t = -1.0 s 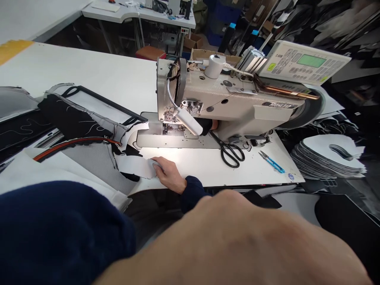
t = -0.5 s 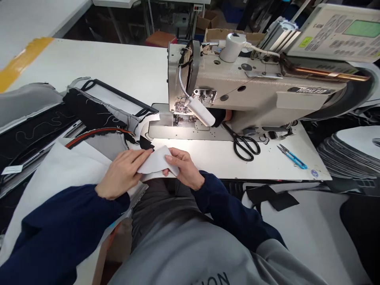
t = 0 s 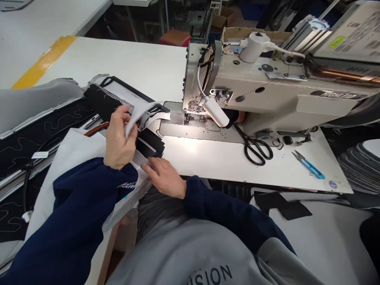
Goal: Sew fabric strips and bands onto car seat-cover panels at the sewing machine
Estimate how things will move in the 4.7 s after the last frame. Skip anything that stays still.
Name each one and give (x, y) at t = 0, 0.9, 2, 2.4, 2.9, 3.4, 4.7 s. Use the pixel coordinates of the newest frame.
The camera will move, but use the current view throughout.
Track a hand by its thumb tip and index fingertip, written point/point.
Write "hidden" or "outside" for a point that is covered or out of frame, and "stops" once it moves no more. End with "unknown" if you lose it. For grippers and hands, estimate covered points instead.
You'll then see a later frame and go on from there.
black and grey car seat cover: (65, 146) (85, 131) (111, 124) (118, 122) (119, 123) (121, 121) (118, 117)
left hand: (137, 126)/(134, 114) (160, 131)/(162, 133) (178, 127)/(181, 126) (183, 125)/(184, 128) (181, 129)/(184, 130) (179, 119)/(184, 120) (182, 125)/(183, 129)
right hand: (150, 176)/(144, 164) (163, 148)/(162, 150) (181, 137)/(179, 140) (188, 136)/(184, 138) (184, 139)/(185, 144) (188, 136)/(185, 141) (178, 144)/(175, 140)

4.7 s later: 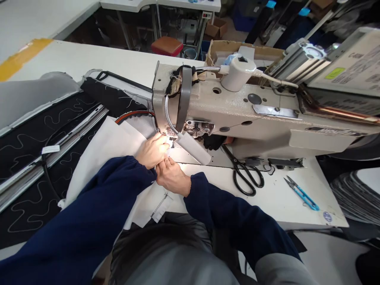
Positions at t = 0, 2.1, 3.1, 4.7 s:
black and grey car seat cover: (80, 142) (86, 134) (87, 136) (85, 138)
left hand: (164, 147)/(166, 150) (161, 159)/(163, 156) (156, 151)/(159, 152) (167, 147)/(168, 148)

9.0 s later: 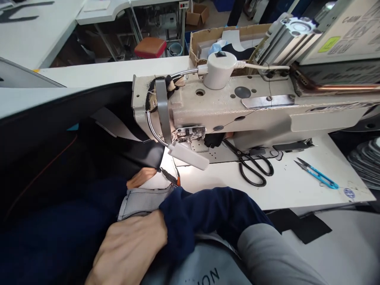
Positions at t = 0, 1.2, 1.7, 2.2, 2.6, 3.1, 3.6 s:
black and grey car seat cover: (83, 158) (100, 171) (99, 166) (98, 168) (100, 163) (98, 164) (97, 167)
left hand: (160, 173)/(152, 180) (162, 156)/(158, 158) (165, 155)/(169, 149) (163, 155)/(166, 154) stops
right hand: outside (177, 168)/(169, 165) unknown

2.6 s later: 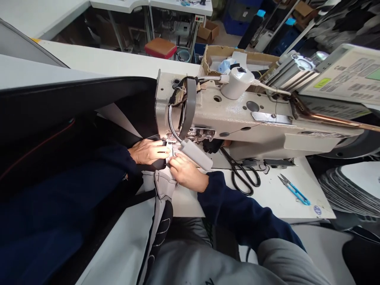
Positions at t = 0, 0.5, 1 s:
right hand: (173, 168)/(172, 170) (174, 172)/(173, 171) (168, 182)/(170, 176)

